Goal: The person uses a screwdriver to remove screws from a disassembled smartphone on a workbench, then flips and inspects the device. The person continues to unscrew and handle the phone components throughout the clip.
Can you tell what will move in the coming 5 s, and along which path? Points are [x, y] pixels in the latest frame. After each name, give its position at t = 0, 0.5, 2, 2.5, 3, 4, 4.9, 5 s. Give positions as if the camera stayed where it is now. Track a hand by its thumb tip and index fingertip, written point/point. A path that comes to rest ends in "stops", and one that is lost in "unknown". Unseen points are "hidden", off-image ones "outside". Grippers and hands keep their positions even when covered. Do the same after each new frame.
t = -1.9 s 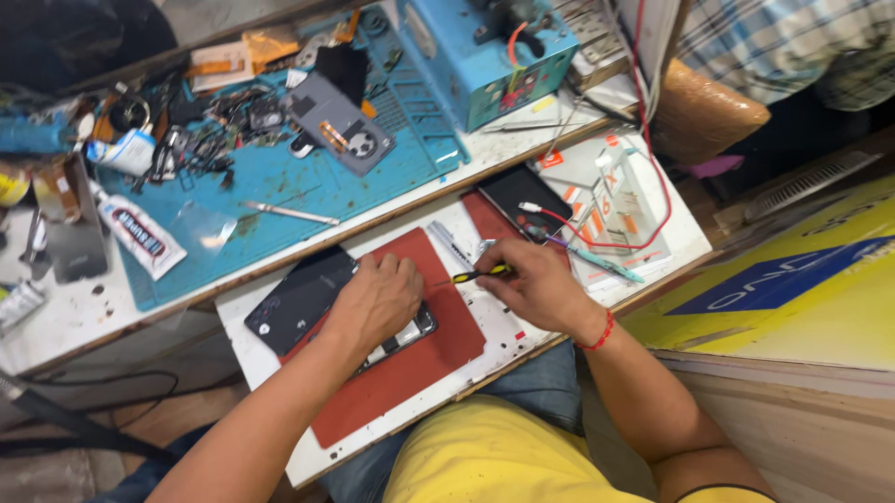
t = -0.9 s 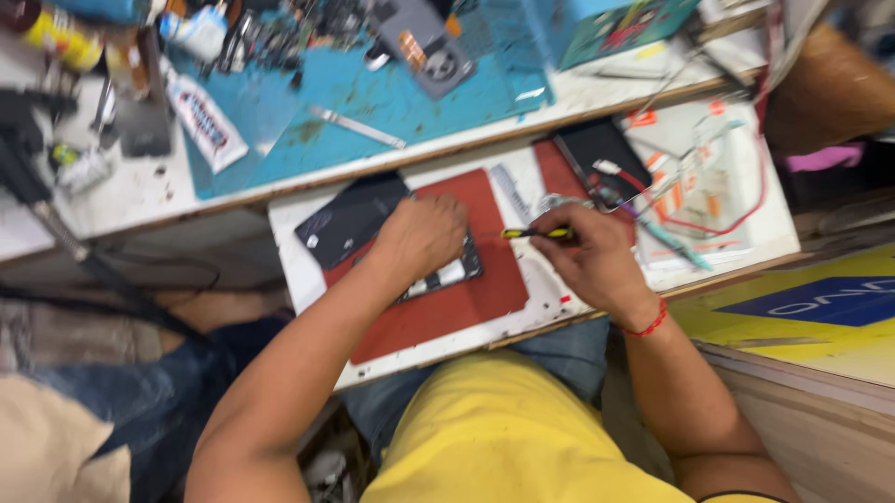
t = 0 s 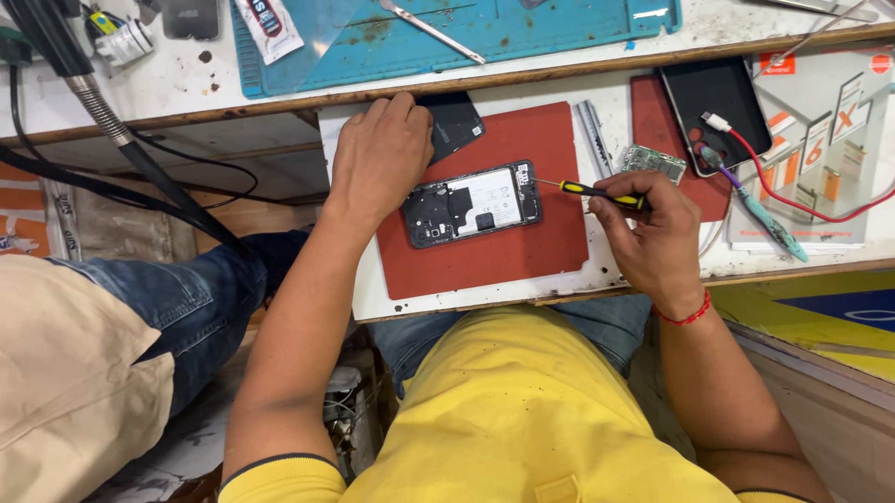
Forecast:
yellow and black screwdriver: [590, 191] [584, 191] [538, 177] [539, 173] [560, 178] [601, 189] [536, 192] [536, 192]
left hand: [426, 130]/[420, 127] [535, 229]/[506, 165] [536, 230]/[508, 168] [539, 228]/[511, 168] [514, 189]/[516, 179] [485, 155]/[478, 142] [529, 232]/[502, 164] [532, 227]/[508, 170]
right hand: [594, 199]/[612, 191] [583, 193]/[601, 194] [554, 179]/[544, 166] [553, 173]/[543, 164] [561, 165]/[555, 161] [602, 200]/[610, 183] [539, 207]/[565, 181] [565, 199]/[550, 188]

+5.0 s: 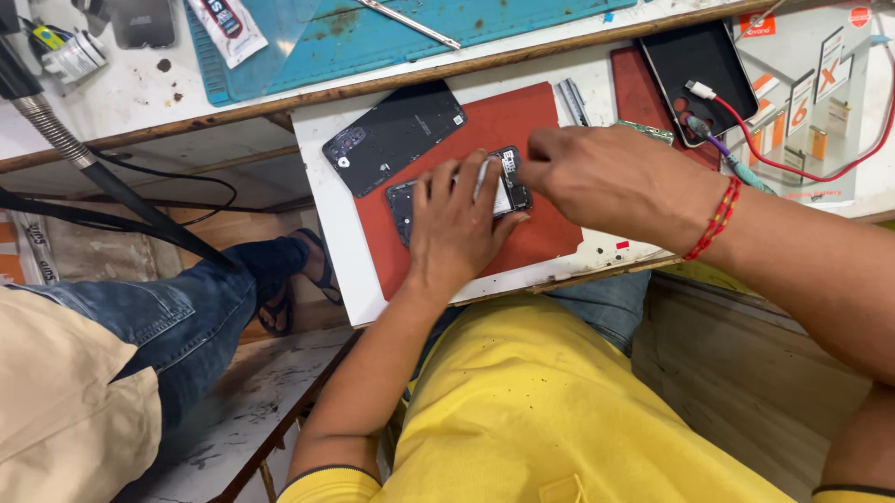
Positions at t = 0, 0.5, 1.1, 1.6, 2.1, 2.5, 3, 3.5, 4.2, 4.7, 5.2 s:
yellow and black screwdriver: [527, 179] [530, 174] [562, 169] [589, 166] [582, 196] [571, 205] hidden hidden [543, 193] [578, 179] [615, 187]
left hand: [525, 216]/[496, 159] [523, 215]/[499, 171] [509, 194]/[510, 177] [517, 176]/[510, 174] [401, 120]/[390, 113] [489, 187]/[474, 166] [528, 216]/[508, 163] [529, 214]/[508, 162] [529, 214]/[510, 163] [520, 205]/[520, 199] [525, 192]/[518, 191]
right hand: [558, 184]/[541, 174] [551, 173]/[537, 160] [547, 177]/[532, 170] [591, 178]/[594, 158] [588, 207]/[589, 193] [581, 218]/[579, 205] [560, 206]/[550, 192] [567, 209]/[550, 196] [544, 207]/[554, 175] [584, 187]/[587, 170] [618, 195]/[630, 178]

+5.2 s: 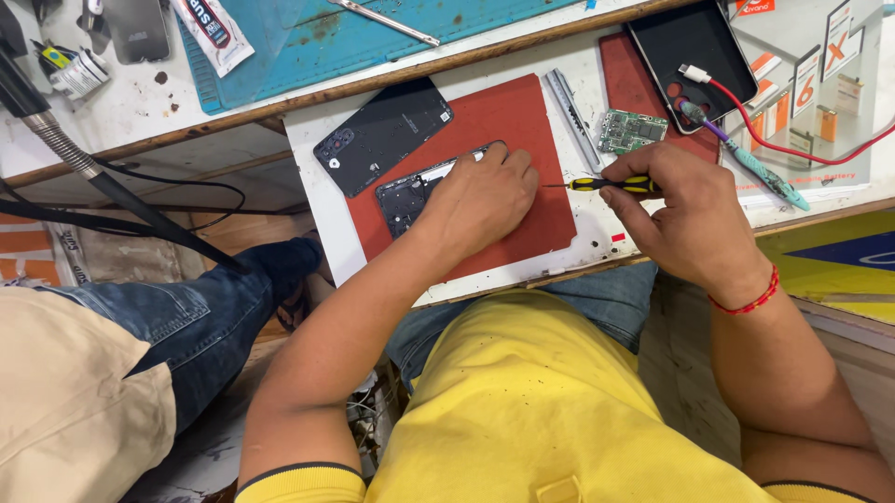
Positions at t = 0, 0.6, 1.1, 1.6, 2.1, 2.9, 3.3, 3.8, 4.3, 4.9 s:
yellow and black screwdriver: [601, 184] [598, 195] [562, 208] [555, 207] [551, 205] [548, 208] hidden hidden hidden [513, 189]
left hand: [515, 191]/[509, 190] [482, 173]/[482, 157] [413, 118]/[395, 114] [482, 205]/[459, 161] [489, 221]/[472, 166] [491, 219]/[473, 163] [484, 215]/[476, 148] [489, 208]/[483, 187] [494, 207]/[491, 191] [499, 201]/[507, 183]
right hand: [606, 192]/[617, 174] [601, 204]/[614, 189] [573, 218]/[582, 210] [570, 220]/[573, 213] [569, 220]/[571, 213] [559, 221]/[560, 213] [528, 198]/[518, 191] [524, 192]/[515, 184] [519, 182]/[534, 161] [537, 183]/[516, 173]

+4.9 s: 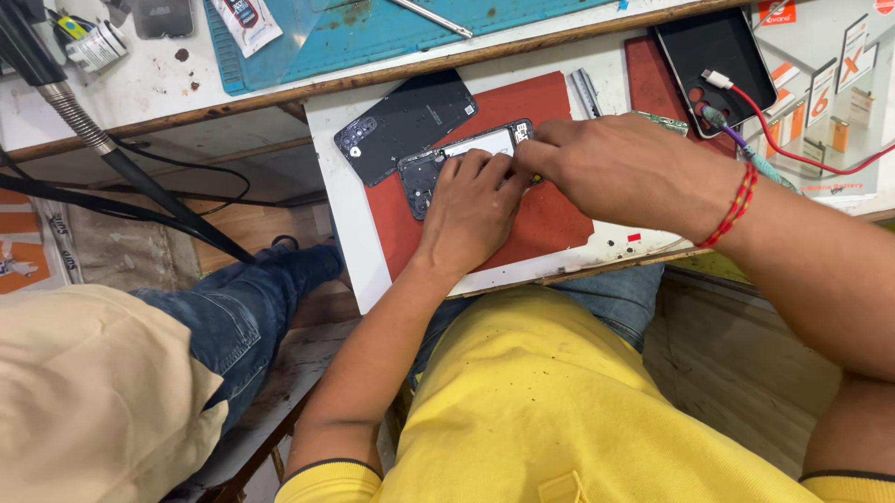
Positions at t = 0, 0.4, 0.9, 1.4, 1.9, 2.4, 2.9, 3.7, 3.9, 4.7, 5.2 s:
yellow and black screwdriver: [537, 177] [549, 171] [620, 168] [610, 179] [625, 174] [655, 172] [646, 173] [555, 168] [496, 160] [472, 164] [502, 147]
opened smartphone with exposed battery: [468, 166] [466, 165] [469, 164] [469, 164] [476, 166] [503, 168] [503, 168] [503, 172] [500, 171] [488, 171] [499, 168]
left hand: [517, 192]/[526, 174] [516, 185]/[516, 179] [511, 167]/[508, 158] [434, 161]/[424, 126] [470, 210]/[471, 120] [467, 235]/[433, 191] [442, 240]/[431, 261] [476, 238]/[449, 194] stops
right hand: [562, 172]/[541, 162] [568, 175]/[554, 160] [625, 179]/[632, 158] [623, 198]/[627, 190] [626, 186]/[637, 183] [657, 177]/[659, 177] [646, 180]/[658, 181] [566, 172]/[587, 164] [505, 159]/[516, 152] [480, 167]/[480, 158] [519, 141]/[525, 132]

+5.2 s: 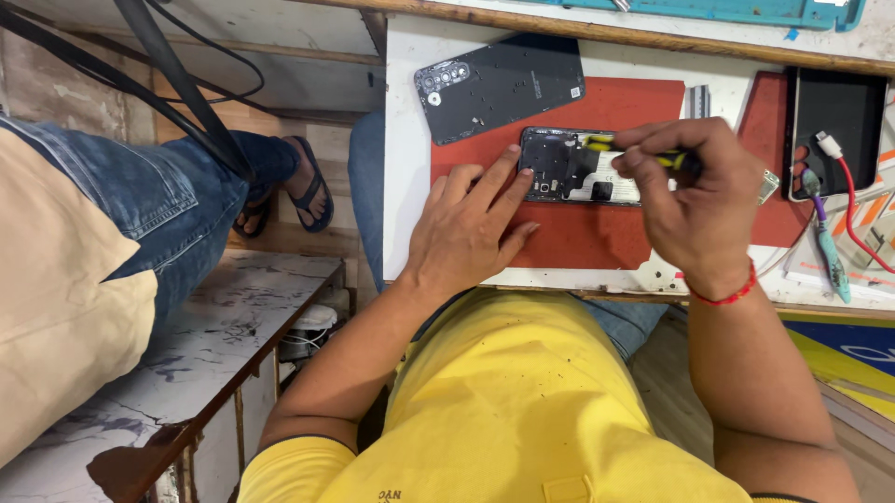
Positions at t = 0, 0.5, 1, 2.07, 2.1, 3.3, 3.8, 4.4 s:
yellow and black screwdriver: [618, 148] [578, 149] hidden [548, 125] [550, 126] hidden [640, 147] [655, 164]
opened smartphone with exposed battery: [593, 168] [582, 168] [579, 181] [590, 178] [591, 178] [595, 179] [592, 169] [601, 169]
left hand: [531, 230]/[526, 175] [529, 229]/[524, 176] [528, 228]/[524, 174] [531, 227]/[527, 176] [531, 227]/[526, 176] [524, 153]/[523, 137] [517, 127]/[518, 127] [530, 123]/[524, 116]
right hand: [639, 148]/[654, 142] [589, 146]/[598, 146] [542, 140]/[536, 131] [553, 134]/[561, 116] [547, 133]/[566, 110] [585, 139]/[564, 133] [640, 162]/[646, 146] [651, 172]/[671, 171]

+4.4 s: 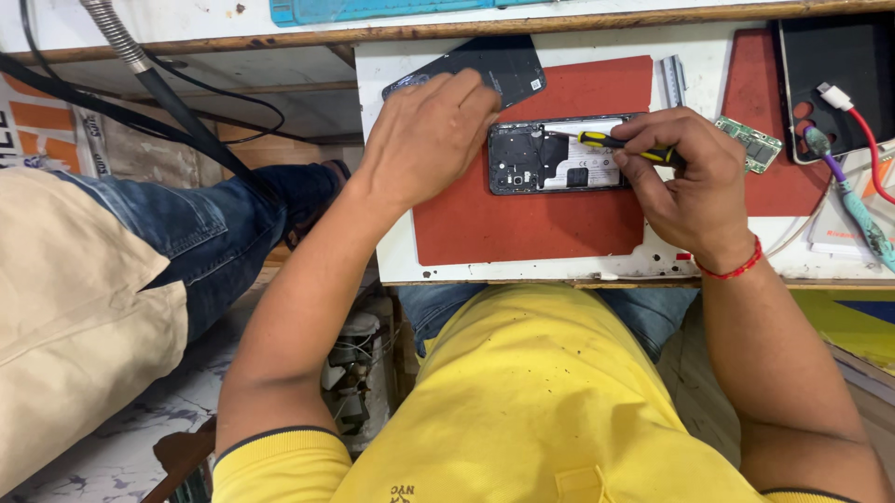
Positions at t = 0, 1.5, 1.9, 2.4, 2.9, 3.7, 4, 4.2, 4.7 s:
yellow and black screwdriver: [615, 142] [721, 140] [718, 186] [709, 177] [730, 154] [672, 160] stops
opened smartphone with exposed battery: [568, 155] [573, 159] [575, 157] [563, 173] [561, 172] [520, 169] [527, 171] [519, 190] [608, 207]
left hand: [490, 120]/[483, 114] [491, 146]/[509, 123] [556, 204]/[576, 120] [548, 218]/[570, 137] [550, 217]/[561, 137] [538, 190]/[528, 133] [538, 188]/[513, 145] [513, 184]/[528, 155] [591, 265]/[566, 229]
right hand: [619, 151]/[636, 147] [728, 155]/[752, 158] [719, 217]/[720, 215] [722, 183]/[742, 178] [667, 203]/[691, 189] [569, 233]/[588, 212] [568, 236]/[591, 214] [567, 252]/[596, 218] [630, 237]/[660, 222]

